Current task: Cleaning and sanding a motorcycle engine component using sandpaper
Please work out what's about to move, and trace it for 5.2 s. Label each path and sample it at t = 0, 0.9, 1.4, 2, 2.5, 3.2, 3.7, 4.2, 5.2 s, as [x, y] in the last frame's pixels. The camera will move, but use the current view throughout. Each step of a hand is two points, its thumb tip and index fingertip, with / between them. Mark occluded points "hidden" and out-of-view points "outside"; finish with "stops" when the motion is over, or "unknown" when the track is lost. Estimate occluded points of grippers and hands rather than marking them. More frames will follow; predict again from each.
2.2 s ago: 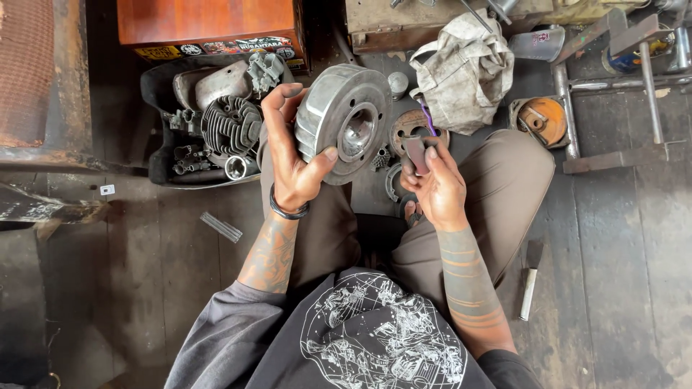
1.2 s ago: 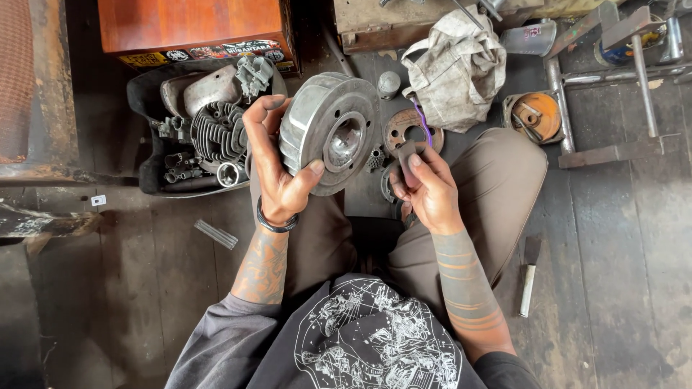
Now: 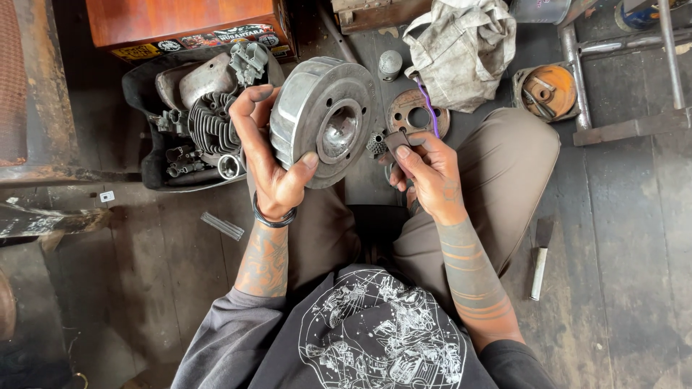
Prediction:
round finned metal cylinder head: [322, 122] [331, 120] stops
folded dark sandpaper: [397, 146] [390, 154] [358, 131] [361, 146] [364, 146] [360, 141] [364, 143] [363, 131] [360, 130]
left hand: [317, 160]/[263, 96] [322, 160]/[278, 88] [326, 162]/[281, 89] [332, 166]/[285, 97] [334, 166]/[284, 98] [334, 167]/[282, 101] [334, 165]/[284, 101] [337, 164]/[292, 100] [333, 166]/[296, 98]
right hand: [402, 149]/[402, 146] [399, 158]/[396, 146] [365, 148]/[356, 131] [365, 161]/[375, 135] [368, 160]/[382, 144] [361, 162]/[357, 144] [367, 166]/[354, 143] [365, 160]/[350, 137] [373, 163]/[351, 138]

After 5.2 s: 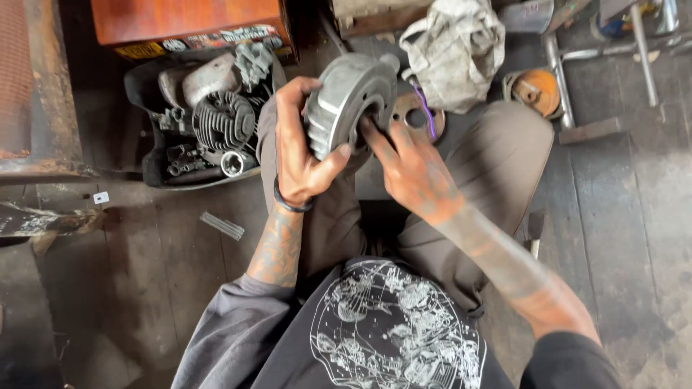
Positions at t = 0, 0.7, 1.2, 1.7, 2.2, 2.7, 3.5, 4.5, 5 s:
folded dark sandpaper: [371, 119] [371, 125] [373, 117] [375, 123] [372, 120] [377, 127] [370, 118] [376, 126] [376, 132]

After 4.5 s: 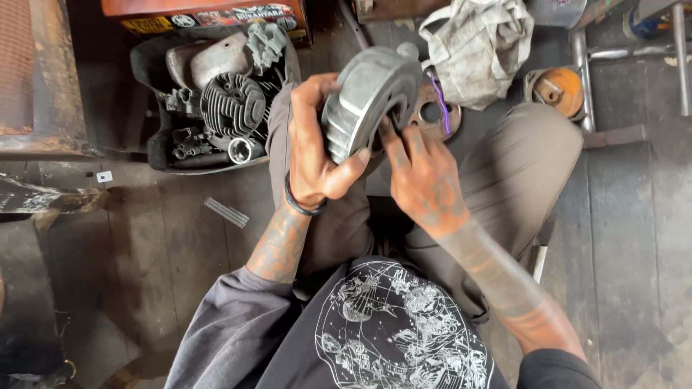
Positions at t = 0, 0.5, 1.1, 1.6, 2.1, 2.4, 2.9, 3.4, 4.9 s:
right hand: [396, 151]/[383, 114] [397, 155]/[384, 128] [395, 159]/[381, 131] [390, 144]/[381, 118] [396, 154]/[384, 127] [393, 154]/[383, 125] [395, 143]/[383, 115] [399, 155]/[387, 131] [396, 143]/[386, 109]

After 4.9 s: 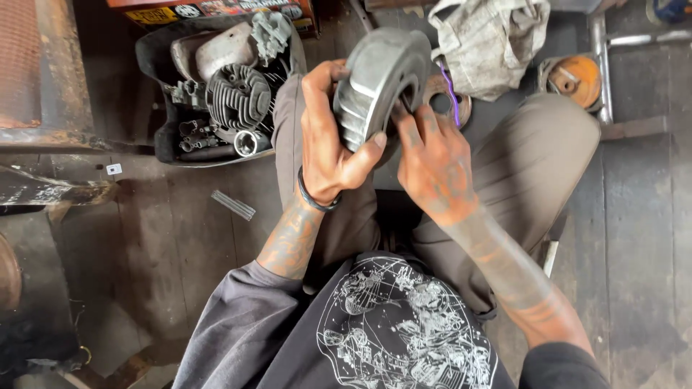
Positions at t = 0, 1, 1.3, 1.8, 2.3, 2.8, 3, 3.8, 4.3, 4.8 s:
folded dark sandpaper: [403, 105] [396, 111] [396, 104] [400, 123] [401, 104] [398, 123] [400, 110] [595, 69] [581, 71] [584, 75]
left hand: [376, 141]/[341, 68] [369, 145]/[333, 67] [370, 144]/[333, 66] [369, 150]/[340, 72] [373, 145]/[340, 68] [367, 151]/[333, 72] [370, 149]/[336, 69] [354, 147]/[311, 69] [340, 126]/[298, 50] [340, 121]/[302, 48]
right hand: [403, 136]/[393, 101] [400, 136]/[389, 108] [400, 135]/[388, 101] [406, 144]/[392, 114] [402, 134]/[391, 103] [405, 146]/[392, 116] [407, 138]/[394, 114] [592, 80]/[592, 70] [578, 82]/[575, 81] [580, 88]/[577, 82]

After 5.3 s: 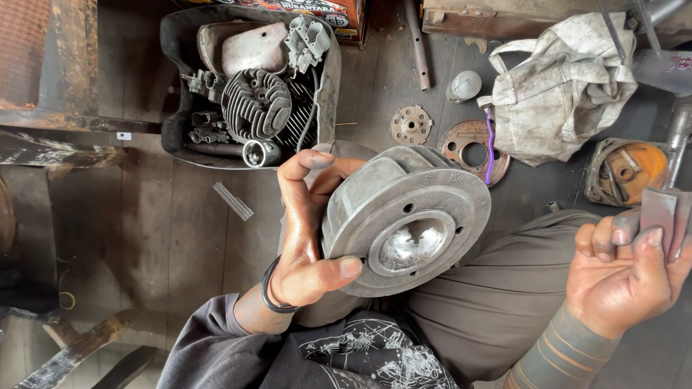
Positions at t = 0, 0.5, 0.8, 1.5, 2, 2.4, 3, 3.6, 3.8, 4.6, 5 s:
round finned metal cylinder head: [407, 220] [406, 220] [404, 222] [445, 223] [445, 222] [438, 216] [442, 218] [444, 219] [445, 214] [442, 217] [438, 219]
folded dark sandpaper: [665, 220] [662, 218] [663, 222] [465, 232] [457, 252] [474, 221] [458, 243] [475, 208] [460, 235] [456, 244] [457, 240]
left hand: [350, 269]/[326, 156] [352, 269]/[327, 156] [354, 272]/[330, 160] [426, 273]/[402, 181] [443, 275]/[415, 186] [432, 269]/[400, 182] [428, 263]/[395, 182] [433, 267]/[397, 187] [435, 265]/[398, 188] [429, 266]/[394, 190] [427, 270]/[393, 193]
right hand: [647, 237]/[671, 214] [644, 234]/[678, 206] [645, 237]/[680, 205] [466, 244]/[469, 230] [454, 258]/[447, 244] [465, 254]/[457, 227] [446, 254]/[445, 235] [483, 238]/[466, 217] [449, 250]/[446, 224] [441, 248]/[437, 227] [448, 246]/[443, 234]

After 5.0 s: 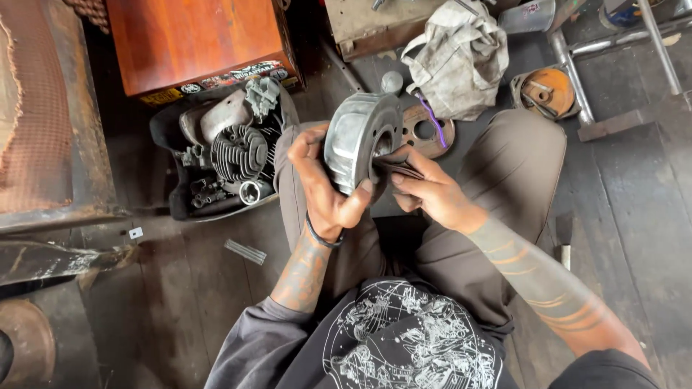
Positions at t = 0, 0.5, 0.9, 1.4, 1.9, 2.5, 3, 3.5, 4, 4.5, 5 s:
round finned metal cylinder head: [362, 145] [360, 147] [358, 149] [363, 139] [358, 151] [360, 153] [357, 136] [343, 152] [338, 156] [339, 155] [353, 149]
folded dark sandpaper: [397, 169] [389, 166] [387, 169] [392, 138] [383, 143] [382, 168] [382, 135] [439, 111] [383, 87] [380, 95] [396, 103]
left hand: [374, 185]/[327, 140] [372, 185]/[323, 141] [370, 187]/[321, 143] [371, 186]/[324, 135] [371, 182]/[323, 136] [374, 189]/[321, 144] [367, 185]/[315, 142] [351, 197]/[294, 159] [350, 198]/[295, 138] [319, 170]/[305, 83] [303, 132]/[325, 80]
right hand: [394, 177]/[384, 167] [396, 172]/[383, 163] [393, 172]/[380, 161] [400, 159]/[379, 144] [391, 163]/[375, 147] [393, 170]/[373, 158] [398, 156]/[374, 152] [433, 125]/[439, 105] [376, 102]/[373, 74] [382, 110]/[386, 88] [399, 115]/[390, 90]

